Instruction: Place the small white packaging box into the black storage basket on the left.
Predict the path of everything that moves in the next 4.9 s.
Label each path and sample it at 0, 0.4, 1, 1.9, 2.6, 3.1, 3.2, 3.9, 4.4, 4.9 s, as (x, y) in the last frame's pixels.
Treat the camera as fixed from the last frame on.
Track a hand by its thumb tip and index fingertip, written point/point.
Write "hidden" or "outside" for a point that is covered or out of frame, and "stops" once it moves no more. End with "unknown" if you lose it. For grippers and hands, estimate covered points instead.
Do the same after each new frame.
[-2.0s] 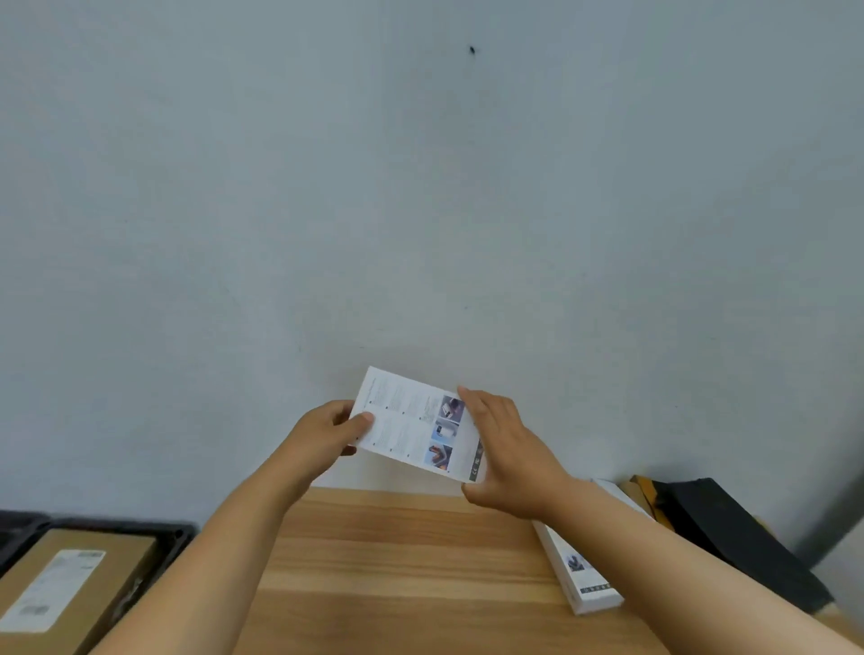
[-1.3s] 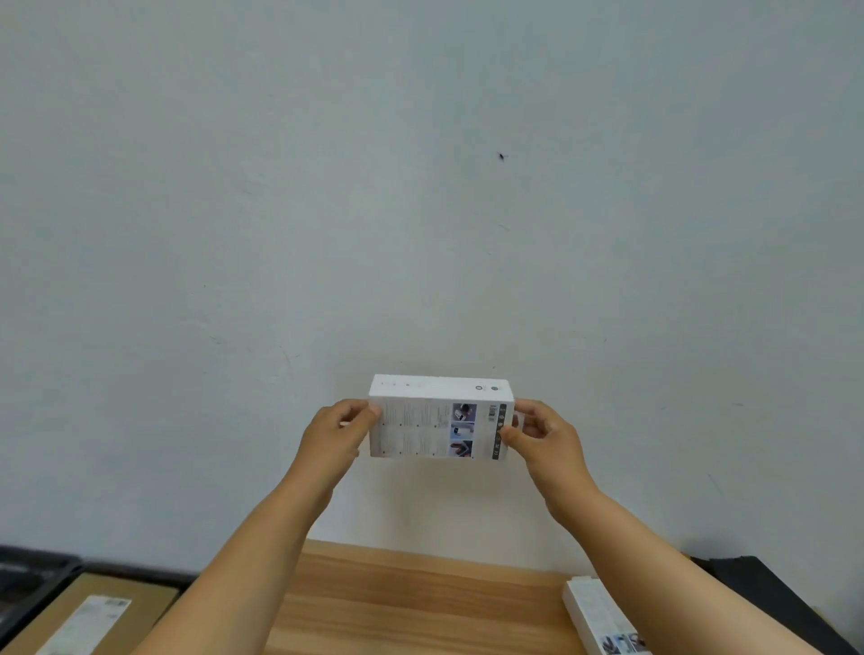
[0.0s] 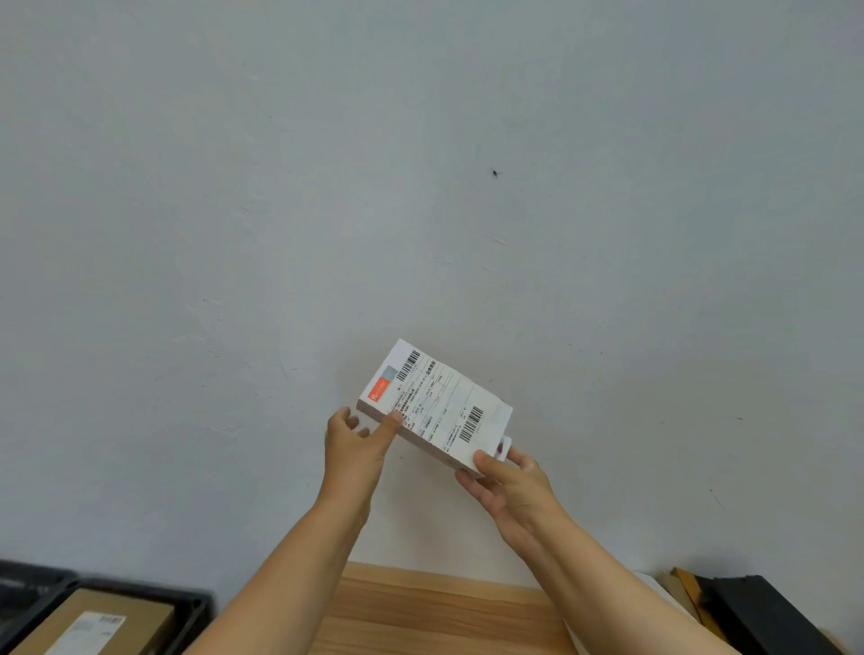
small white box with hang tab: (435, 406) (439, 420) (392, 483) outside outside outside outside outside outside outside
left hand: (396, 411)/(354, 399) (416, 439)/(416, 413) (356, 508)/(361, 472) outside outside outside outside outside outside outside
right hand: (467, 460)/(484, 442) (454, 485)/(467, 462) (411, 548)/(410, 513) outside outside outside outside outside outside outside

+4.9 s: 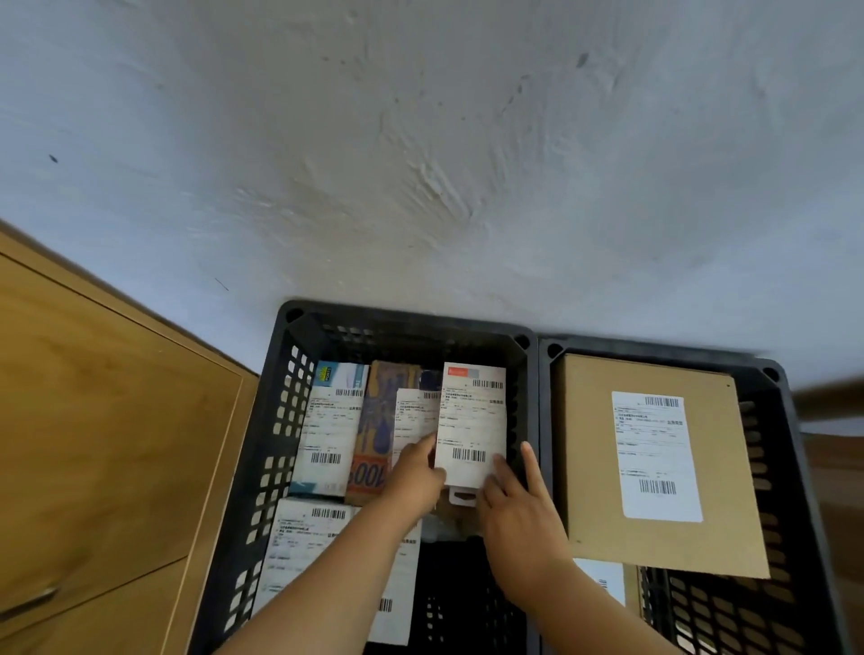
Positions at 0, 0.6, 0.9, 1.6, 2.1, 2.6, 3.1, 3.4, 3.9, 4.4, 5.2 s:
left hand: (438, 473)/(448, 430) (470, 461)/(472, 436) (615, 521)/(615, 481) unknown
right hand: (481, 519)/(477, 469) (539, 624)/(535, 555) (733, 626)/(707, 549) unknown

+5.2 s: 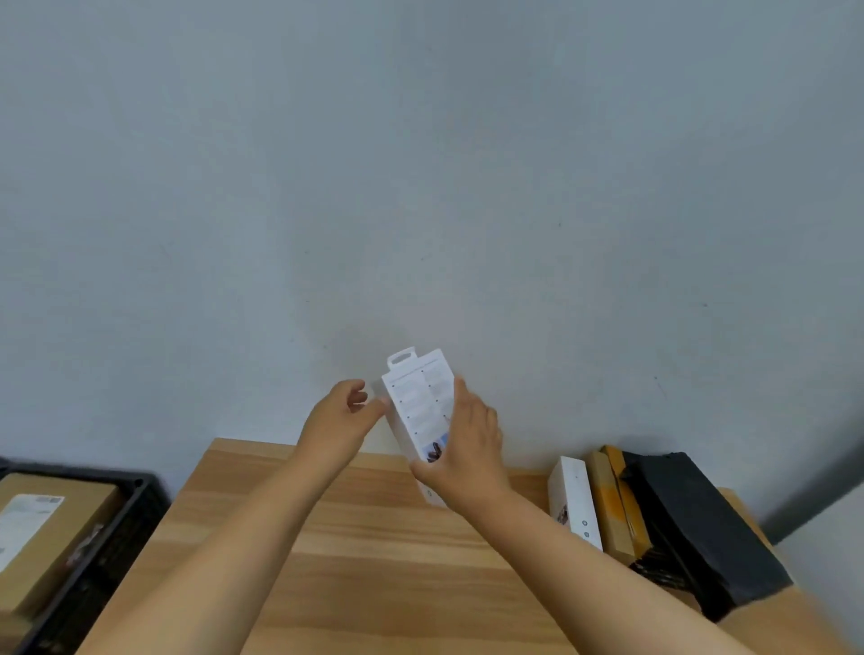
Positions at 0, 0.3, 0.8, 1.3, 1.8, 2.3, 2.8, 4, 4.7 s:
small white box with hang tab: (425, 419) (407, 380) (403, 335) (407, 330) (421, 336) (427, 347) (350, 400) outside outside
left hand: (386, 396)/(366, 378) (360, 368)/(361, 360) (314, 335)/(310, 295) (329, 344)/(320, 297) (322, 348)/(329, 293) (404, 364)/(372, 321) (329, 471)/(320, 422) unknown
right hand: (412, 454)/(458, 373) (397, 445)/(437, 348) (474, 363)/(457, 361) (496, 329)/(496, 345) (482, 363)/(496, 327) (457, 422)/(459, 396) (369, 484)/(375, 454) outside outside

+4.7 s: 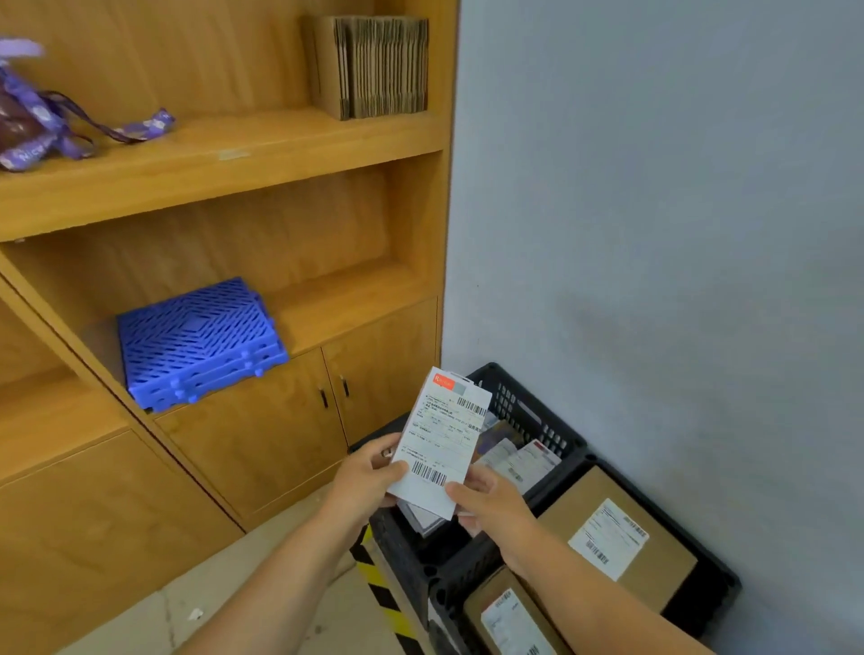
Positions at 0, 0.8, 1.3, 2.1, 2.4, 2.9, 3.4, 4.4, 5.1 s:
small white box with hang tab: (440, 442) (474, 421) (493, 448) (497, 449) (497, 447) (497, 447) hidden hidden hidden
left hand: (404, 461)/(408, 434) (455, 403)/(459, 396) (475, 426)/(480, 422) (473, 437)/(480, 433) (505, 425)/(512, 425) (635, 506)/(649, 502) outside unknown
right hand: (441, 483)/(441, 468) (492, 451)/(493, 446) (494, 453)/(504, 455) (494, 453)/(503, 453) (529, 447)/(531, 441) (660, 581)/(666, 565) unknown

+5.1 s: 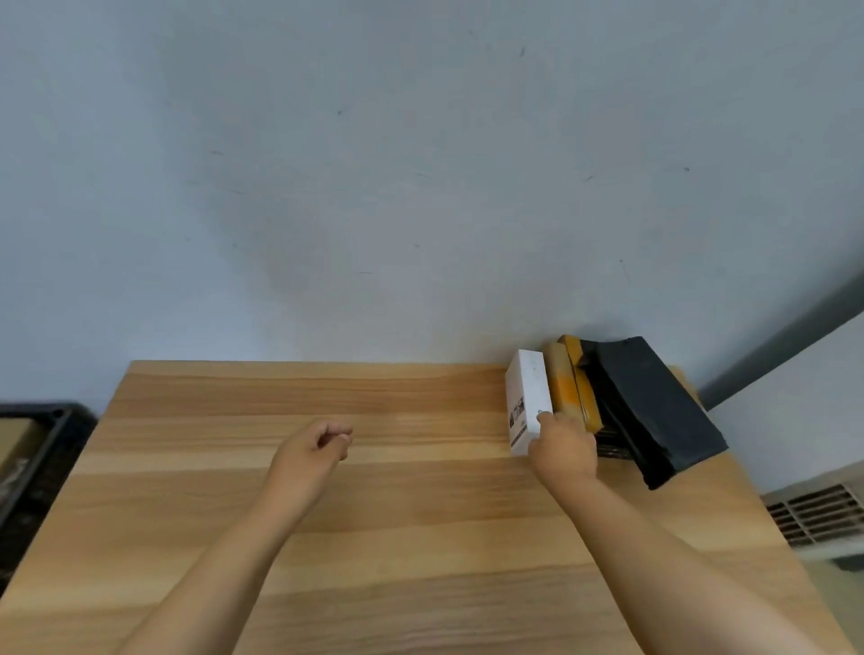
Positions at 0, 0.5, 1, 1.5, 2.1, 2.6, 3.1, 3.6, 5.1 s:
small white box with hang tab: (527, 400) (527, 400) (496, 421) (398, 354) (328, 201) (300, 161) (304, 151) (346, 260) outside
left hand: (340, 439)/(355, 433) (370, 451)/(386, 440) (345, 455)/(358, 445) (299, 406)/(313, 388) (172, 219)/(201, 131) (61, 108)/(124, 119) (176, 195)/(101, 40) (268, 245)/(267, 201) outside
right hand: (541, 435)/(540, 419) (529, 430)/(539, 389) (507, 433)/(524, 395) (414, 414)/(441, 371) (345, 285)/(345, 205) (340, 139)/(299, 146) (326, 199)/(350, 137) (361, 208)/(289, 83) outside

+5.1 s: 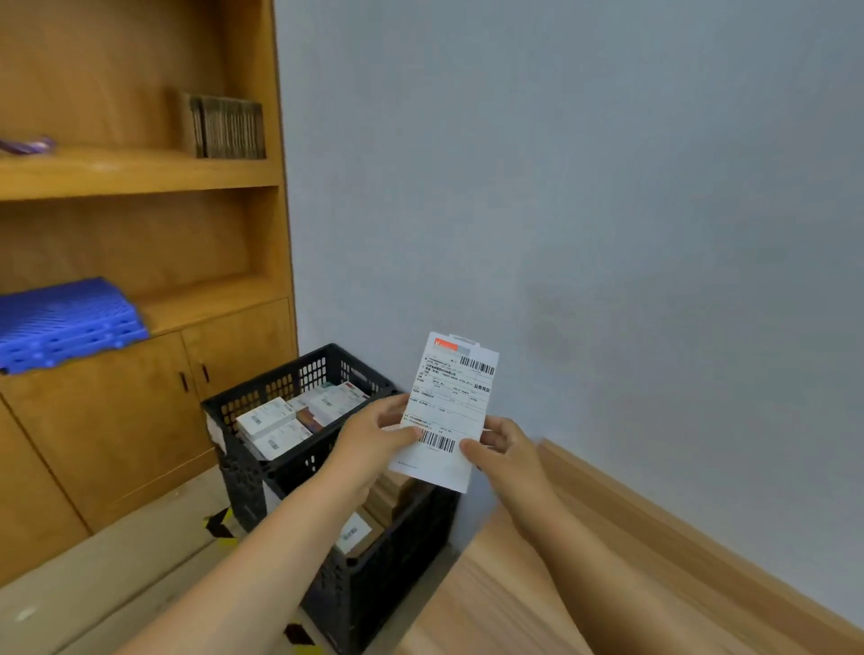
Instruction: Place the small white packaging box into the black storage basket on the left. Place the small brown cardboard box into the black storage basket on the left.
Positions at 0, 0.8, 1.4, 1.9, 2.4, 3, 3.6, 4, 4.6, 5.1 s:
small white box with hang tab: (445, 412) (243, 344) (285, 318) (300, 318) (290, 338) (313, 371) (314, 385) stops
left hand: (420, 432)/(420, 401) (197, 354)/(208, 332) (251, 316)/(264, 302) (285, 318)/(281, 306) (281, 340)/(277, 324) (305, 378)/(301, 360) (306, 390)/(307, 376) (299, 389)/(312, 383) (309, 345)/(325, 340) (346, 359)/(362, 360)
right hand: (463, 444)/(470, 425) (244, 356)/(259, 347) (282, 321)/(292, 319) (288, 317)/(296, 320) (291, 348)/(296, 345) (312, 387)/(316, 388) (312, 409)/(323, 396) (313, 395)/(327, 390) (321, 354)/(336, 349) (343, 370)/(361, 367)

